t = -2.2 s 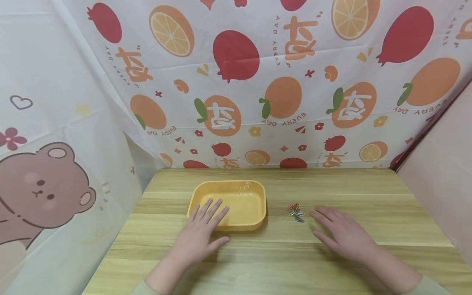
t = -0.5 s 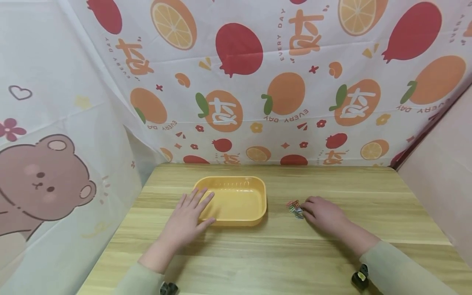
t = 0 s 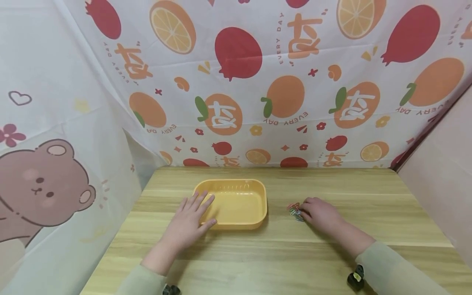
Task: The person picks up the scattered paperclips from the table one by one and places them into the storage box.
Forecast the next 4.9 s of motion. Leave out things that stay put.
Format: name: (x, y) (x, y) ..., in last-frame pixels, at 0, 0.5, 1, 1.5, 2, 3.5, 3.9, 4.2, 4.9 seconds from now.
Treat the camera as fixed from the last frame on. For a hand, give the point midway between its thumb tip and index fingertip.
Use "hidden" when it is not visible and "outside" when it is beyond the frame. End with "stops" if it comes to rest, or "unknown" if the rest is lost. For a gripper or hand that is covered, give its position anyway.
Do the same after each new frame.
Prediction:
white paperclip: (299, 212) (300, 213) (300, 212) (300, 211) (302, 208) (298, 201) (287, 198) (272, 193) (245, 193)
right hand: (288, 214) (289, 215) (289, 214) (291, 214) (292, 212) (287, 204) (275, 199) (260, 194) (233, 194)

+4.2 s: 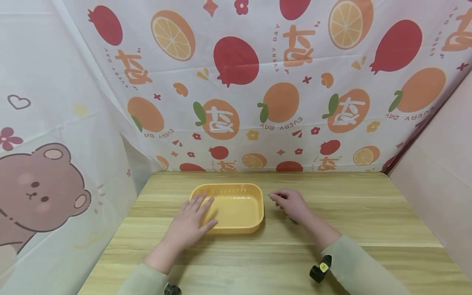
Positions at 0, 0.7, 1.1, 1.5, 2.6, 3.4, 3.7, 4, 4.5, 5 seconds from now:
white paperclip: (269, 195) (242, 196) (236, 197) (232, 207) hidden (233, 214) stops
right hand: (257, 197) (231, 197) (223, 199) (218, 209) (219, 215) (218, 200) (226, 196) (243, 199) (269, 205) (289, 209)

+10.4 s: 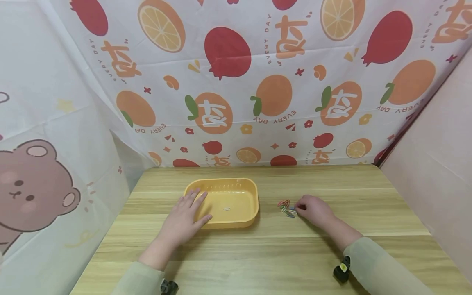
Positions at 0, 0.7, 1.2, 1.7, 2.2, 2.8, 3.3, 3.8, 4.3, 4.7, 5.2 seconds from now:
blue paperclip: (292, 207) (294, 206) (296, 201) (291, 196) (273, 189) (239, 187) (231, 189) (226, 199) (229, 204) stops
right hand: (284, 210) (285, 207) (286, 204) (281, 198) (261, 192) (227, 189) (218, 192) (217, 201) (224, 205) (223, 205) (217, 199)

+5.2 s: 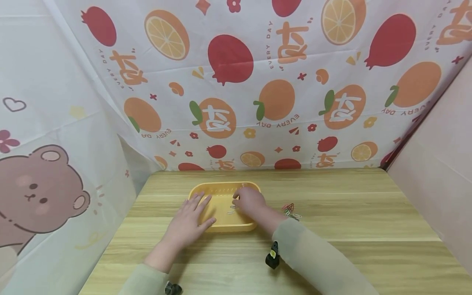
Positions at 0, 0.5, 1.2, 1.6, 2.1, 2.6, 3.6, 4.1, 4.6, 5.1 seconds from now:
right hand: (220, 202) (225, 198) (254, 202) (279, 209) (288, 212) (286, 215) (286, 218) (286, 218) (287, 215) (287, 212)

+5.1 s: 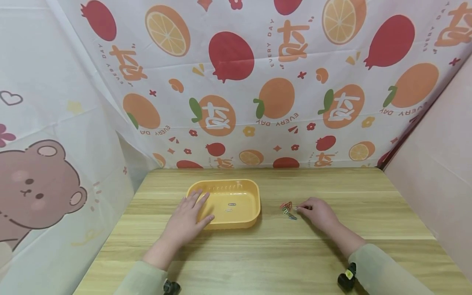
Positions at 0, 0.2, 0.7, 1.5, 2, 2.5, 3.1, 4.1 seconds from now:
yellow paperclip: (294, 208) (294, 206) (292, 201) (273, 191) (245, 187) (232, 193) (225, 209) hidden
right hand: (285, 210) (284, 209) (282, 204) (260, 193) (233, 189) (220, 194) (213, 211) (212, 208)

